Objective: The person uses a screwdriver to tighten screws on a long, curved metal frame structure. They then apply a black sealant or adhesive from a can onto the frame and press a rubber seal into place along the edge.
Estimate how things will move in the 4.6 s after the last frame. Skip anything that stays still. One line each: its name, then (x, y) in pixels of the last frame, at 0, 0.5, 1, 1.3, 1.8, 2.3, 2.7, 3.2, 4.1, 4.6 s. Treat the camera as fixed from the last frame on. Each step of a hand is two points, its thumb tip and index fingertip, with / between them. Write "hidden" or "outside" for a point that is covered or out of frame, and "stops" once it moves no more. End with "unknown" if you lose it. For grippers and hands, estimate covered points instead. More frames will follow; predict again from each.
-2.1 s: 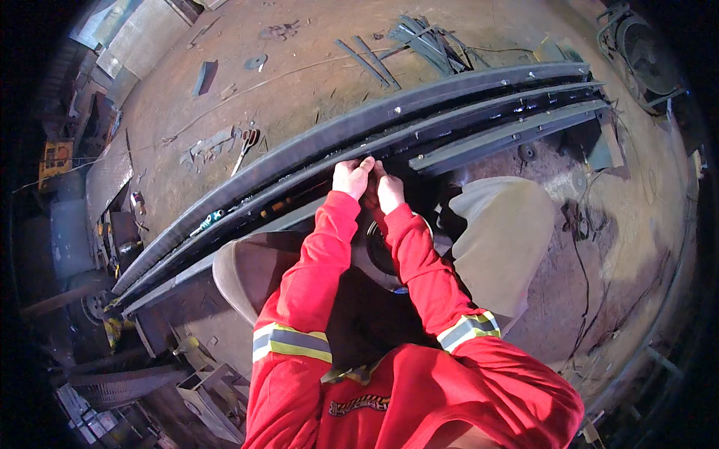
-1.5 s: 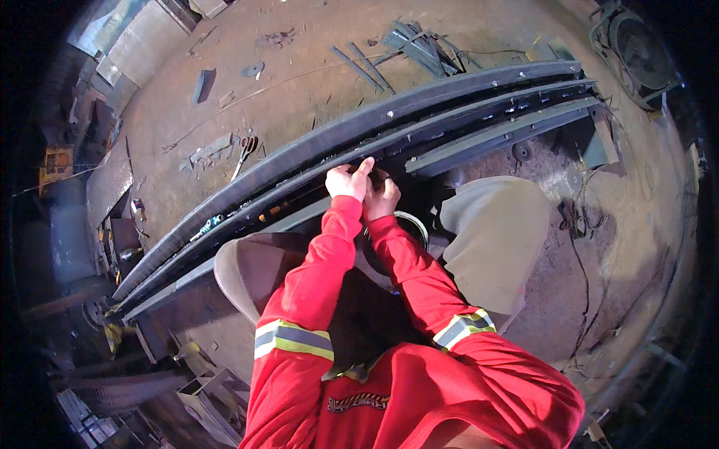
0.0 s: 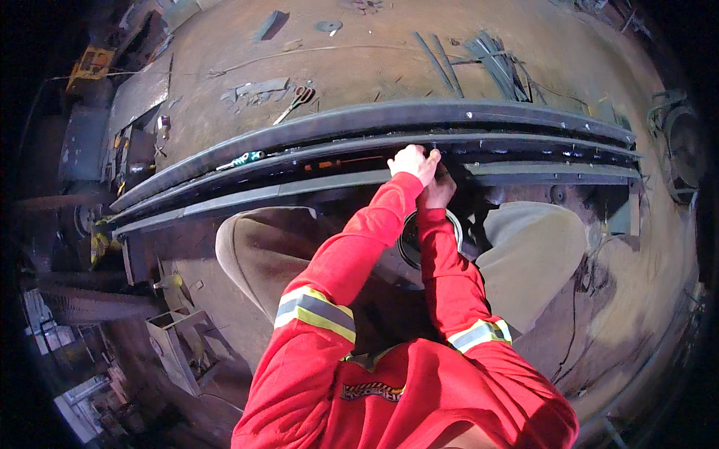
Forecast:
small black roller fitting: hidden (429, 152) (341, 170) (299, 177) (300, 170) stops
left hand: (438, 152)/(423, 160) (437, 160)/(421, 159) (337, 168)/(337, 171) (298, 182)/(299, 185) (298, 175)/(295, 177) (297, 174)/(289, 176) (300, 173)/(292, 180) (296, 174)/(294, 177) (297, 172)/(294, 179) (301, 170)/(287, 175)
right hand: (427, 160)/(426, 158) (428, 160)/(431, 164) (331, 181)/(343, 180) (305, 193)/(308, 180) (305, 180)/(311, 176) (300, 180)/(301, 178) (304, 177)/(302, 173) (295, 180)/(296, 180) (292, 178)/(290, 182) (313, 173)/(304, 180)

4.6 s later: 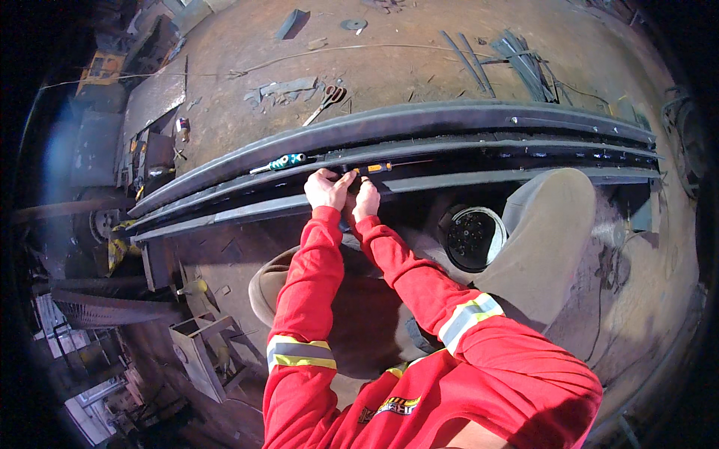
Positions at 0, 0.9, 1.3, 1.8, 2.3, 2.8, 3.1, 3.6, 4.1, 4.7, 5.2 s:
right hand: (362, 176)/(351, 183) (352, 184)/(348, 184) (353, 183)/(347, 184) (341, 183)/(338, 186) (345, 187)/(349, 187) (340, 189)/(349, 187) (340, 185)/(353, 188) (344, 191)/(355, 186) (343, 185)/(339, 185) (339, 190)/(344, 184) (341, 185)/(334, 186)

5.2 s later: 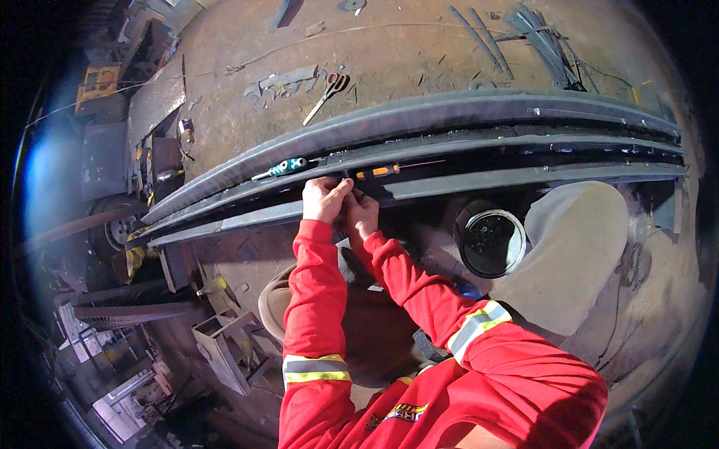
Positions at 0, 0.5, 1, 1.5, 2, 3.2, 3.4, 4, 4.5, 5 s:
small black roller fitting: (348, 177) (347, 177) (348, 179) (346, 178) (349, 179) (350, 177) (348, 177) (349, 178) (353, 180) (386, 197)
left hand: (349, 181)/(342, 191) (353, 181)/(338, 186) (347, 180)/(345, 188) (350, 182)/(341, 190) (348, 178)/(346, 185) (348, 178)/(345, 190) (347, 180)/(344, 189) (349, 180)/(343, 187) (353, 176)/(336, 183) (394, 198)/(386, 200)
right hand: (345, 189)/(338, 190) (341, 196)/(353, 190) (346, 190)/(340, 194) (342, 197)/(358, 189) (343, 192)/(343, 191) (348, 188)/(341, 189) (350, 187)/(340, 190) (346, 191)/(353, 188) (344, 186)/(344, 187) (404, 193)/(397, 198)

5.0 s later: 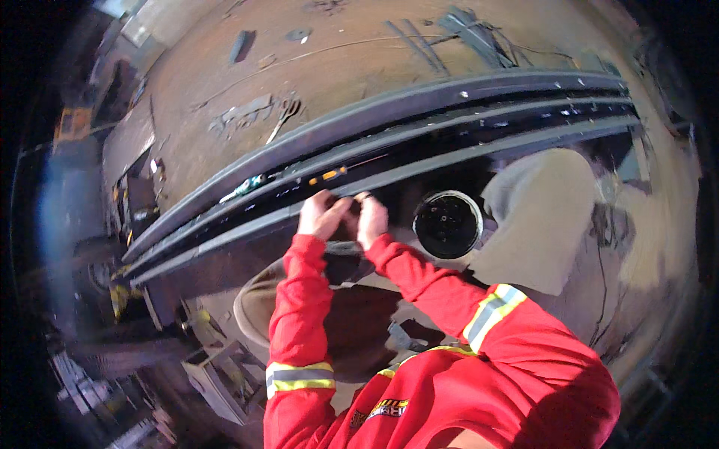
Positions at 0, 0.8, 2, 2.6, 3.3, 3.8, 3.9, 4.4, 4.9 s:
orange and black screwdriver: (340, 172) (340, 172) (340, 172) (377, 167) (215, 197) (273, 201) (283, 203) (286, 188) (284, 191)
small black roller fitting: (340, 199) (332, 184) hidden (303, 191) (306, 189) (311, 184) (308, 187) stops
left hand: (347, 198)/(341, 202) (334, 181)/(337, 188) (334, 184)/(336, 176) (365, 166)/(364, 159) (201, 175)/(209, 178) (288, 198)/(288, 206) (294, 194)/(297, 202) (306, 181)/(306, 190) (303, 183)/(304, 193)
right hand: (356, 192)/(351, 199) (347, 183)/(340, 179) (288, 195)/(299, 190) (299, 190)/(302, 187) (299, 197)/(304, 198) (308, 190)/(315, 198) (309, 191)/(312, 200) (311, 189)/(318, 191) (311, 194)/(319, 188)

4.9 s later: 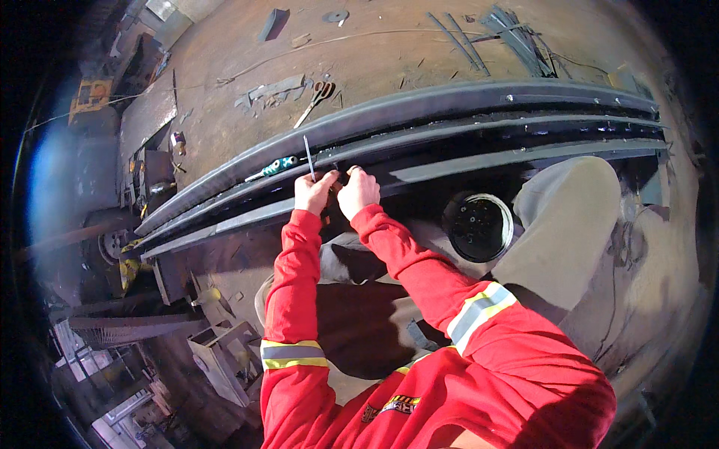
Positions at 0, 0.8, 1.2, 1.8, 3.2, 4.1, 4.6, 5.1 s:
orange and black screwdriver: (313, 178) (314, 176) (291, 193) (308, 186) (306, 187) (306, 189) (305, 185) (313, 182)
small black roller fitting: (337, 176) (344, 169) (346, 174) (348, 171) (345, 171) (344, 171) (348, 170) (351, 169)
left hand: (334, 172)/(335, 182) (337, 169)/(331, 177) (284, 205)/(293, 198) (297, 194)/(304, 184) (295, 197)/(302, 186) (295, 198)/(303, 188) (297, 195)/(304, 182) (304, 191)/(312, 177)

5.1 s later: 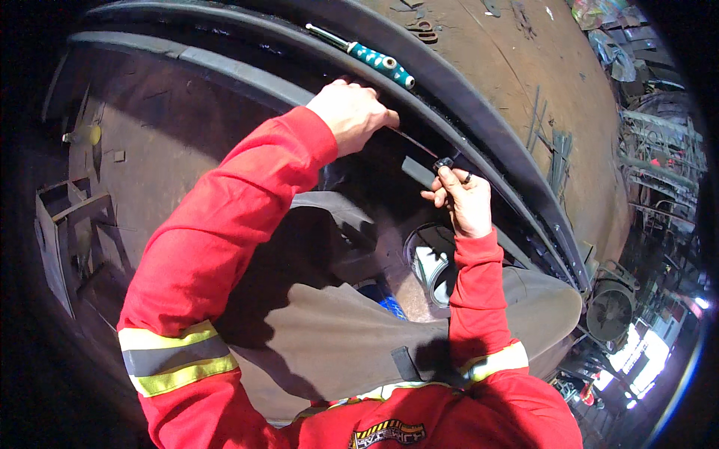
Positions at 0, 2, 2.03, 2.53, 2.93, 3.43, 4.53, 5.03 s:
orange and black screwdriver: (390, 127) (425, 156) (424, 153) (401, 147) (411, 126) (415, 146) (443, 169) (465, 180)
small black roller fitting: (445, 164) (436, 160) (434, 159) (442, 164) (434, 156) stops
left hand: (367, 124)/(391, 119) (410, 161)/(443, 141) (411, 156)/(439, 135) (399, 134)/(390, 124) (411, 121)/(402, 110) (416, 88)/(406, 124) (465, 205)/(458, 182) (467, 201)/(460, 176)
right hand: (444, 169)/(436, 183) (413, 159)/(412, 172) (413, 162)/(416, 167) (438, 167)/(444, 129) (421, 163)/(439, 129) (419, 160)/(436, 132) (443, 166)/(436, 122) (416, 157)/(438, 124)

